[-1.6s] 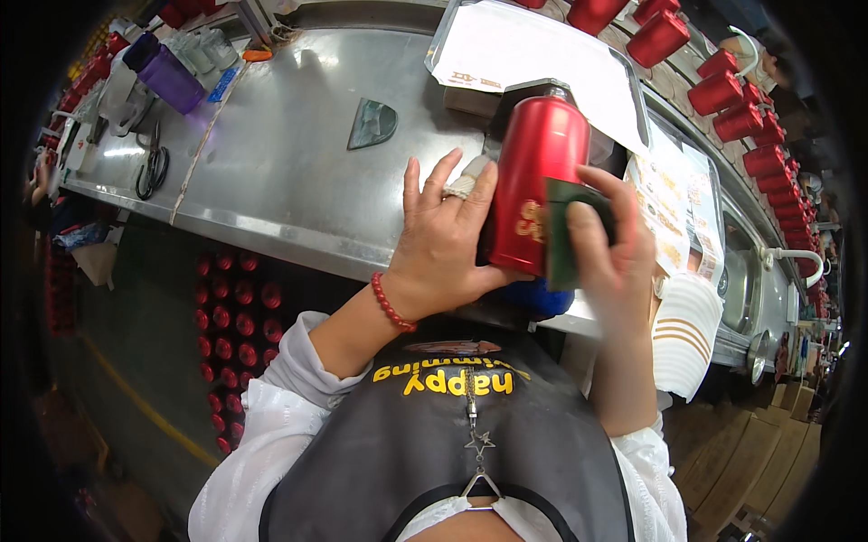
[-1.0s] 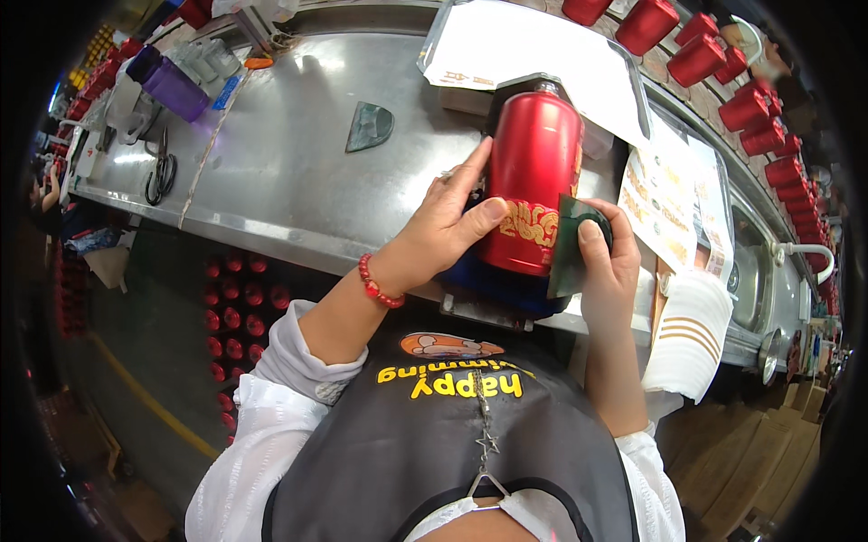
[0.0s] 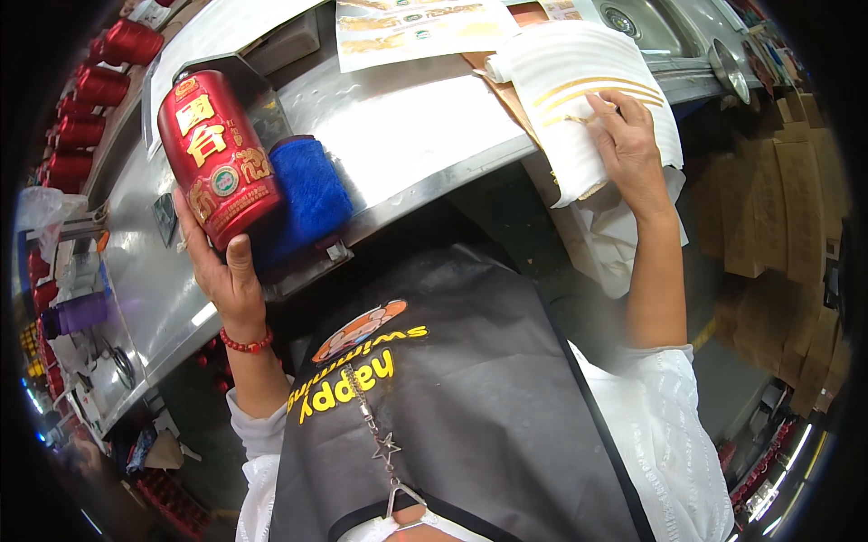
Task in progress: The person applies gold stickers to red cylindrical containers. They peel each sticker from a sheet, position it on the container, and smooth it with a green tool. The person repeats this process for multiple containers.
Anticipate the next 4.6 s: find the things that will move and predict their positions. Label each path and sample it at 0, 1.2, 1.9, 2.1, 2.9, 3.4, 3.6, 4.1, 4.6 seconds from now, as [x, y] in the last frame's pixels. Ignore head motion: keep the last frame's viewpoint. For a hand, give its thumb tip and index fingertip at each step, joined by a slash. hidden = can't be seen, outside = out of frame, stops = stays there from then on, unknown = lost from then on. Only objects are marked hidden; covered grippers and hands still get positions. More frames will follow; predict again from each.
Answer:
red bottle with gold decoration: [218, 156] [164, 176] [208, 158] [208, 158] [204, 159] [205, 159] [205, 160] [217, 153] [198, 168]
thin gold strip sticker: [576, 119] [302, 213] [267, 217] [268, 216] [270, 211] [271, 211] [270, 211] [273, 212] [284, 204]
left hand: [238, 235]/[179, 192] [271, 271]/[214, 173] [241, 233]/[238, 241] [241, 233]/[238, 241] [240, 225]/[231, 239] [242, 227]/[232, 240] [240, 227]/[230, 240] [235, 234]/[233, 241] [222, 249]/[206, 228]
right hand: [594, 125]/[589, 106] [349, 199]/[321, 202] [284, 201]/[301, 185] [287, 199]/[304, 180] [288, 191]/[313, 179] [291, 192]/[314, 183] [292, 193]/[315, 185] [295, 194]/[319, 179] [293, 193]/[323, 179]

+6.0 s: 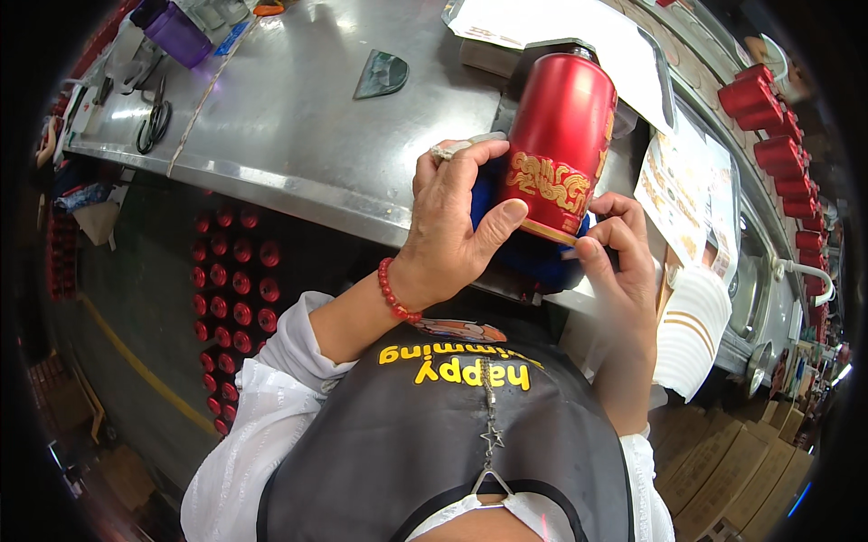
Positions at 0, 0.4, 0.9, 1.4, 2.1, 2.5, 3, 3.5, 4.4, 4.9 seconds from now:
red bottle with gold decoration: [560, 146] [559, 146] [561, 145] [557, 145] [562, 134] [549, 136] [548, 135] [549, 137] [543, 135] [542, 134]
thin gold strip sticker: [548, 232] [550, 234] [540, 230] [543, 233] [571, 242] [561, 243] [567, 245] [563, 242] [553, 237] [544, 232]
left hand: [529, 215]/[498, 150] [525, 209]/[497, 147] [495, 231]/[495, 190] [519, 209]/[489, 152] [526, 253]/[557, 255] [491, 250]/[517, 260] [507, 243]/[527, 259] [500, 243]/[519, 260] [489, 240]/[510, 259] [479, 233]/[496, 249]
right hand: [575, 239]/[581, 253] [567, 238]/[578, 247] [567, 238]/[578, 244] [565, 237]/[576, 243] [566, 256]/[581, 254] [582, 264]/[592, 264] [582, 262]/[591, 266] [582, 259]/[592, 265] [574, 250]/[585, 256] [569, 245]/[582, 250]

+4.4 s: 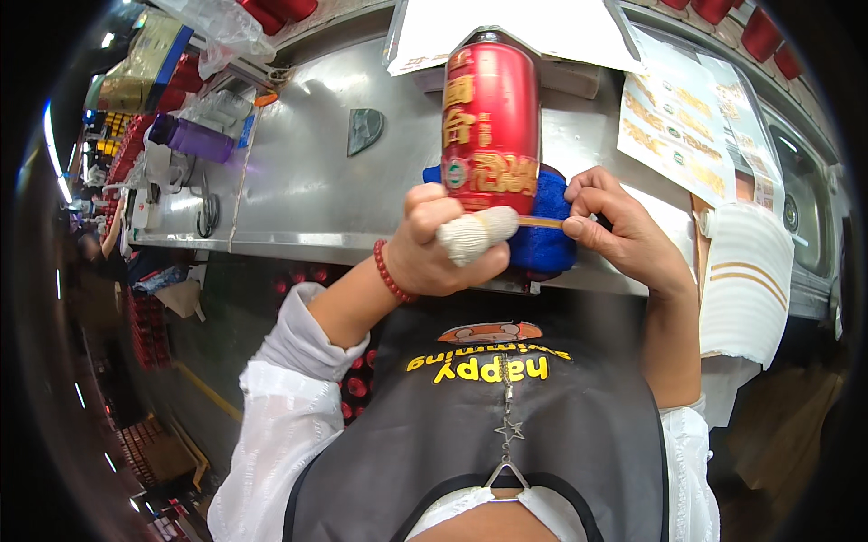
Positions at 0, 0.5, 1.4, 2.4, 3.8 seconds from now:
thin gold strip sticker: [538, 221] [527, 219] [528, 221] [543, 220] [509, 221]
left hand: [478, 242]/[497, 254] [467, 238]/[480, 249] [471, 240]/[486, 246] [491, 235]/[508, 247] [501, 206]/[461, 133]
right hand: [564, 228]/[585, 231] [557, 224]/[579, 225] [571, 251]/[598, 248] [561, 227]/[579, 227] [548, 256]/[530, 216]

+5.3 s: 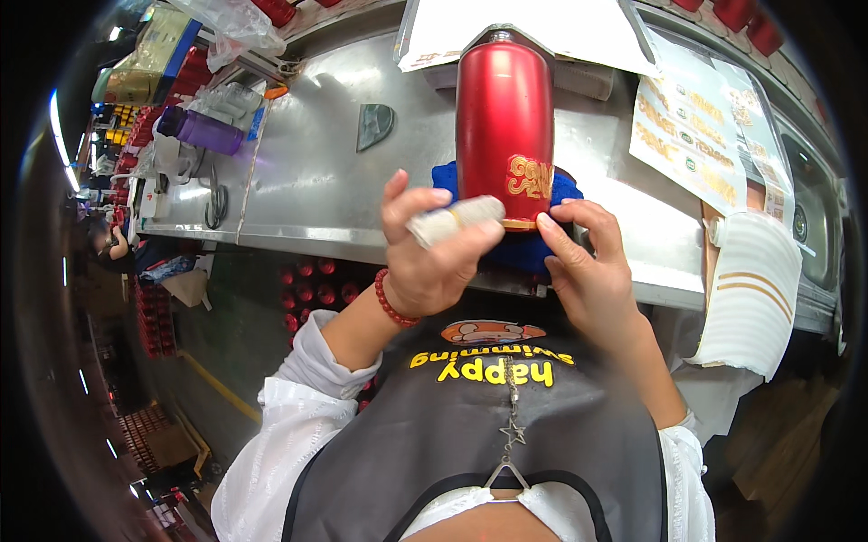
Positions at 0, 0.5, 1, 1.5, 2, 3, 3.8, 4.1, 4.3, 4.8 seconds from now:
thin gold strip sticker: [517, 225] [500, 222] [502, 221] [496, 223] [488, 228] [503, 247] [509, 233] stops
left hand: [477, 241]/[491, 228] [495, 216]/[501, 148] [508, 231]/[490, 151] [491, 228]/[451, 155] [481, 229]/[429, 149] [505, 243]/[441, 156] [520, 235]/[459, 132] [517, 125]/[466, 70] [502, 119]/[476, 76] [505, 123]/[472, 72]
right hand: [559, 264]/[538, 219] [545, 206]/[552, 198] [555, 209]/[561, 205] [553, 219]/[559, 214] [748, 197]/[732, 159] [720, 97]/[725, 98] [521, 110]/[534, 92] [529, 102]/[540, 90] [572, 113]/[542, 74] [545, 153]/[525, 97]

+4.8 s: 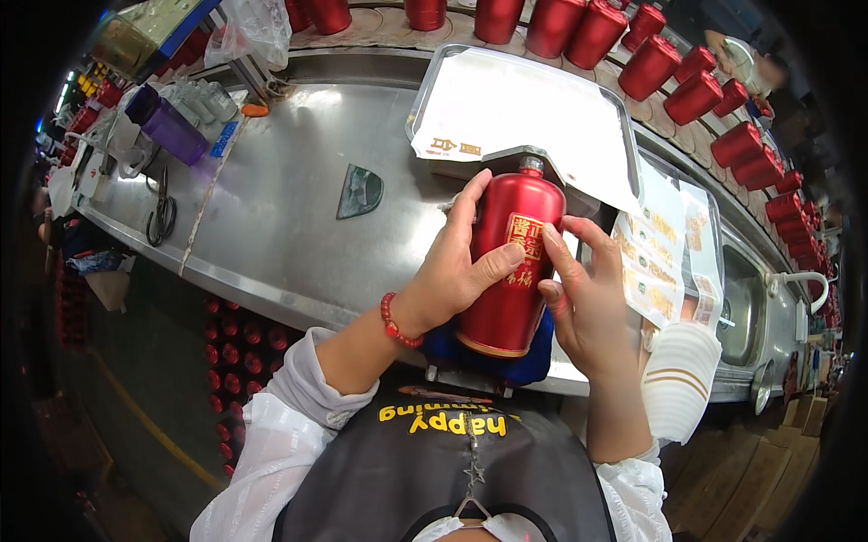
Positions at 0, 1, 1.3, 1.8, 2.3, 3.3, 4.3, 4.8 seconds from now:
red bottle with gold decoration: [511, 260] [510, 260] [510, 259] [512, 258] [509, 260] [516, 263] [500, 276] [275, 367]
dark green scraper: hidden hidden hidden hidden [520, 318] [534, 284] hidden hidden
gold square-seal sticker: [523, 249] [526, 248] [525, 245] [527, 246] [523, 241] [535, 249] [510, 277] [254, 353]
plain red bottle: hidden hidden hidden hidden hidden hidden [643, 43] [711, 78]
left hand: [514, 248]/[486, 176] [513, 246]/[489, 181] [509, 242]/[486, 176] [516, 250]/[489, 183] [492, 366]/[468, 234] [508, 248]/[531, 185] [525, 180]/[530, 200] [166, 402]/[176, 380]
right hand: [540, 281]/[542, 232] [536, 283]/[536, 235] [535, 284]/[535, 236] [568, 262]/[560, 215] [528, 310]/[523, 296] [533, 307]/[544, 292] [612, 86]/[600, 59] unknown

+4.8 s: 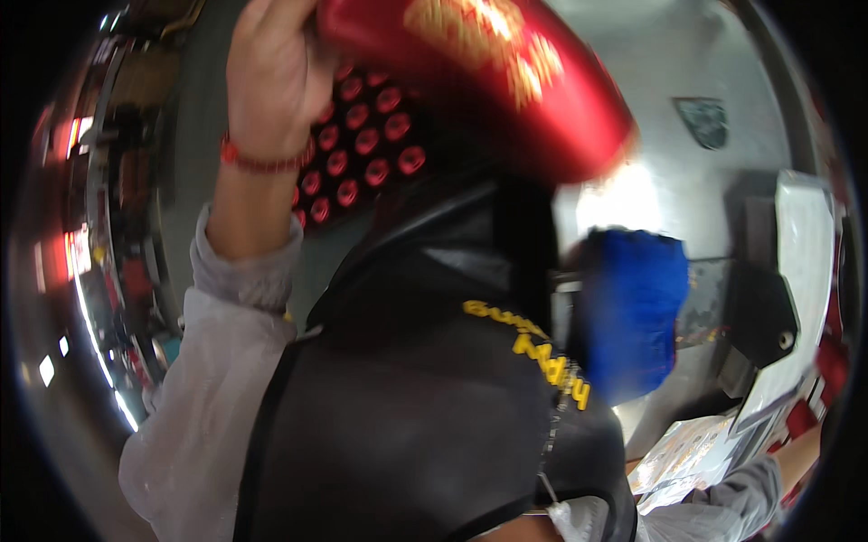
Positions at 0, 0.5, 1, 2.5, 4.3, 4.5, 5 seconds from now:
red bottle with gold decoration: [481, 75] [418, 91] [443, 119] hidden hidden hidden hidden
plain red bottle: hidden hidden hidden [719, 356] [738, 363] [722, 352] [725, 359]
gold lettering sticker: hidden hidden hidden [753, 367] [789, 406] [747, 446] [721, 472]
left hand: outside [417, 79]/[406, 78] [444, 121]/[434, 114] [776, 342]/[761, 332] [688, 360]/[757, 279] [600, 336]/[728, 275] [621, 345]/[745, 290]

